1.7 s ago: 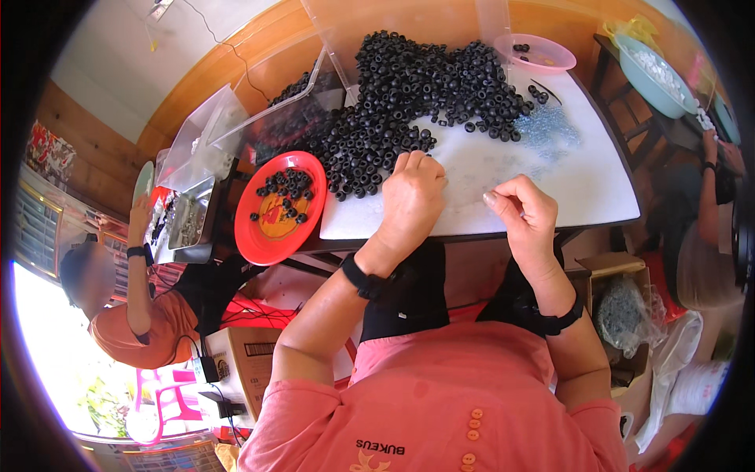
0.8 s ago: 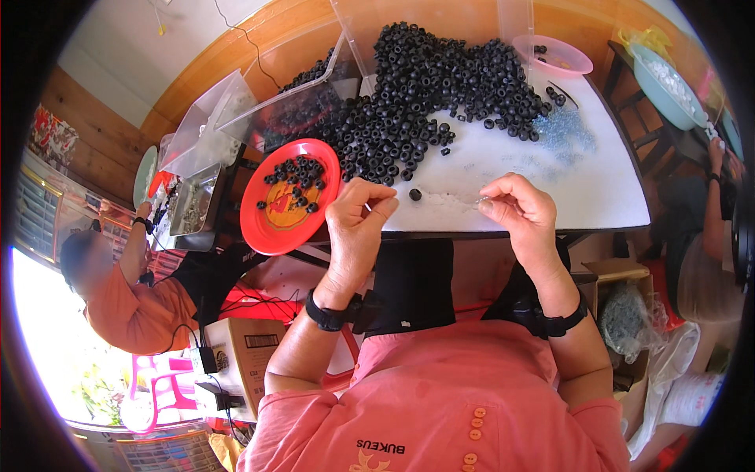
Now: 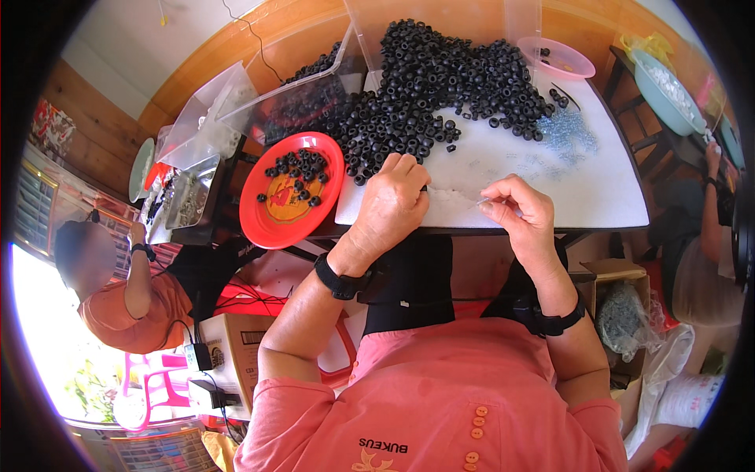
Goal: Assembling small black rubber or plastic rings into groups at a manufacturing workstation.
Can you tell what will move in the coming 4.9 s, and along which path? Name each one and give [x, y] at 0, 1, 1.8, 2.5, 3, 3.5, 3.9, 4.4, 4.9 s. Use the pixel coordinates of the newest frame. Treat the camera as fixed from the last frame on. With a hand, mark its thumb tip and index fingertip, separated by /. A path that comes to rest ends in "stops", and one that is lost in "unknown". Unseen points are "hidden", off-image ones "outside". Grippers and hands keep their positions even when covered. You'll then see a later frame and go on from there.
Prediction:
black plastic ring: [423, 188] [449, 205] [447, 199] [438, 195] [435, 195] [437, 197] [437, 198] [452, 199] [448, 199]
small black plastic insert: hidden hidden hidden hidden hidden hidden hidden [467, 185] [451, 190]
left hand: [420, 189]/[422, 185] [449, 209]/[453, 199] [446, 201]/[451, 192] [431, 194]/[441, 186] [431, 197]/[439, 186] [429, 198]/[439, 188] [431, 199]/[441, 189] [446, 202]/[454, 193] [444, 198]/[449, 193]
right hand: [485, 205]/[488, 198] [465, 199]/[468, 198] [465, 149]/[460, 147] [466, 204]/[468, 202] [470, 198]/[464, 197] [472, 194]/[466, 198] [478, 196]/[474, 198] [471, 190]/[474, 187] [455, 191]/[458, 190]

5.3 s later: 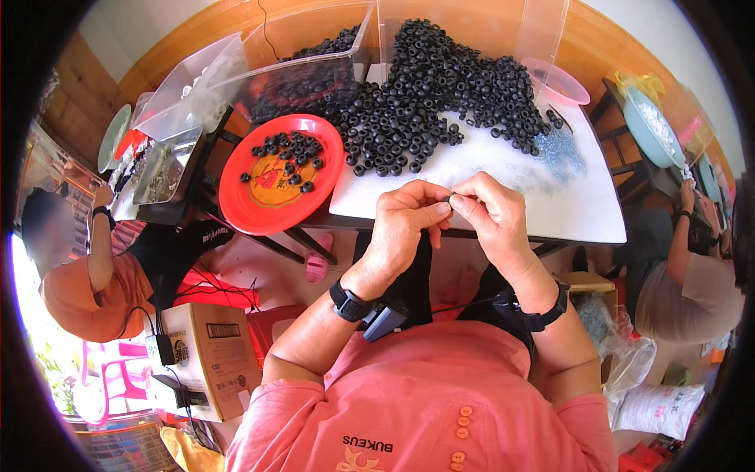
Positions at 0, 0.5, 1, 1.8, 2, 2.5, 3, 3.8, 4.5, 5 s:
black plastic ring: [448, 201] [452, 205] [453, 206] [452, 209] [453, 211] [452, 209] [457, 213] hidden hidden hidden
left hand: [447, 202]/[449, 198] [446, 206]/[449, 200] [446, 206]/[449, 201] [447, 208]/[450, 202] [448, 209]/[450, 203] [446, 206]/[448, 200] [454, 209]/[455, 216] [406, 179]/[406, 164] [482, 175]/[481, 183] [464, 142]/[465, 114]
right hand: [457, 194]/[463, 196] [463, 199]/[464, 200] [465, 207]/[464, 201] [462, 206]/[471, 205] [463, 215]/[467, 208] [450, 219]/[461, 210] [456, 219]/[466, 208] [516, 180]/[525, 188] [496, 186]/[498, 174] [503, 182]/[506, 179]

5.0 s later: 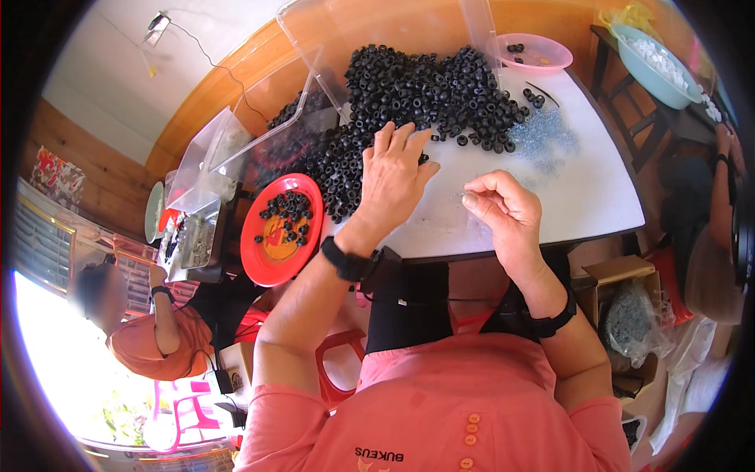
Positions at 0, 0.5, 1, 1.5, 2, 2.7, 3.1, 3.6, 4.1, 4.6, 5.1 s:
black plastic ring: hidden hidden hidden [373, 230] [380, 225] [386, 224] [389, 224] [417, 236] [403, 229] [390, 222] [388, 224]
small black plastic insert: hidden hidden hidden hidden hidden hidden hidden hidden hidden [416, 198] [444, 194]
left hand: [430, 161]/[424, 132] [410, 193]/[420, 171] [392, 224]/[401, 203] [368, 240]/[360, 228] [375, 230]/[372, 223] [382, 226]/[379, 221] [387, 230]/[390, 220] [406, 235]/[421, 224] [401, 235]/[415, 227] [380, 224]/[395, 212] [381, 227]/[393, 214]
right hand: [467, 197]/[470, 192] [461, 206]/[466, 203] [460, 209]/[465, 206] [462, 210]/[466, 207] [463, 211]/[467, 207] [462, 212]/[466, 208] [462, 212]/[467, 208] [430, 233]/[435, 231] [410, 254]/[399, 241] [429, 196]/[431, 193] [448, 199]/[448, 192]

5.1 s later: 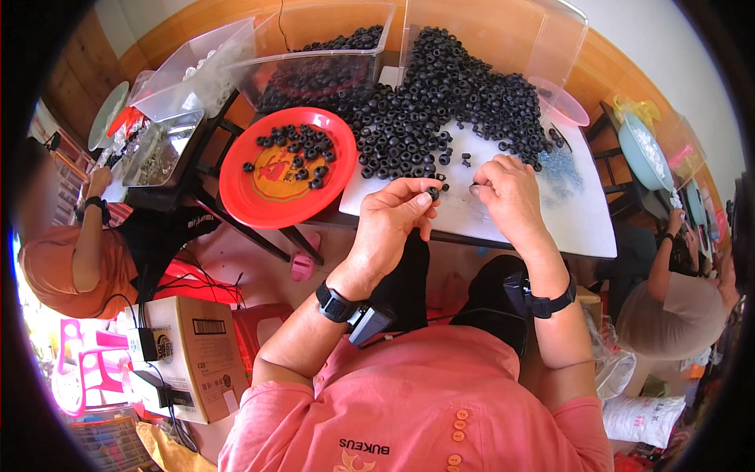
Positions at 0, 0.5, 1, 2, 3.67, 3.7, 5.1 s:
black plastic ring: [433, 194] [430, 195] [431, 196] [449, 200] [455, 212] [455, 211] [462, 219]
small black plastic insert: [475, 185] [473, 188] hidden hidden [459, 205] [460, 205] hidden
left hand: [426, 194]/[437, 186] [425, 196]/[434, 187] [424, 197]/[433, 186] [443, 201]/[447, 194] [448, 210]/[451, 204] stops
right hand: [477, 191]/[481, 184] [478, 194]/[480, 189] [477, 176]/[480, 175] [480, 180]/[482, 175] [467, 210]/[469, 205] [467, 211]/[470, 206] [454, 222]/[468, 212]

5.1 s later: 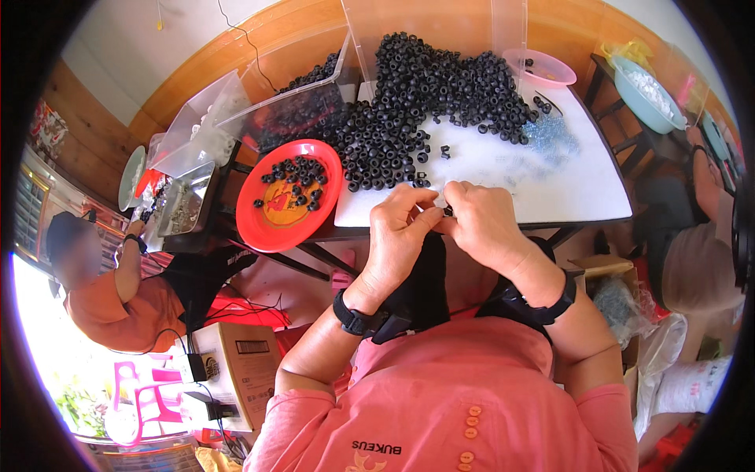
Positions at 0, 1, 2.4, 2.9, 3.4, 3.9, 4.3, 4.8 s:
left hand: [434, 209]/[436, 198] [447, 206]/[450, 197] [297, 179]/[288, 163] [472, 180]/[480, 169] [474, 212]/[471, 208] [453, 235]/[446, 222] [403, 194]/[412, 181] [405, 191]/[414, 179]
right hand: [443, 215]/[453, 203] [464, 197]/[469, 199] [498, 201]/[500, 202] [518, 197]/[520, 196] [489, 212]/[487, 203] [466, 238]/[464, 228] [474, 215]/[477, 209] [476, 215]/[479, 209]

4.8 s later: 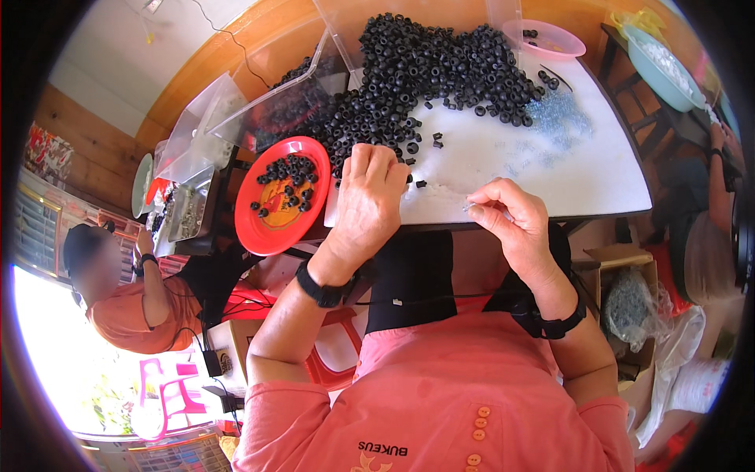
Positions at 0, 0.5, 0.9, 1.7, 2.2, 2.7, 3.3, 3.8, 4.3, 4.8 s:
black plastic ring: [408, 178] [424, 207] [414, 205] [392, 203] [388, 202] [393, 202] [416, 189] [423, 193] [429, 199] [427, 198]
small black plastic insert: hidden hidden hidden hidden hidden hidden [444, 186] [439, 181] [423, 188] [427, 191]
left hand: [398, 185]/[405, 172] [420, 215]/[421, 200] [424, 222]/[426, 212] [383, 202]/[395, 192] [380, 202]/[394, 190] [385, 204]/[395, 190] [408, 192]/[419, 180] [416, 196]/[423, 185] [424, 198]/[425, 185] [422, 199]/[426, 189]
right hand: [473, 209]/[476, 203] [456, 207]/[459, 201] [431, 211]/[434, 206] [438, 180]/[437, 174] [450, 182]/[445, 178] [449, 184]/[446, 179] [450, 187]/[452, 186] [447, 184]/[446, 177] [431, 185]/[432, 180] [430, 194]/[431, 188]

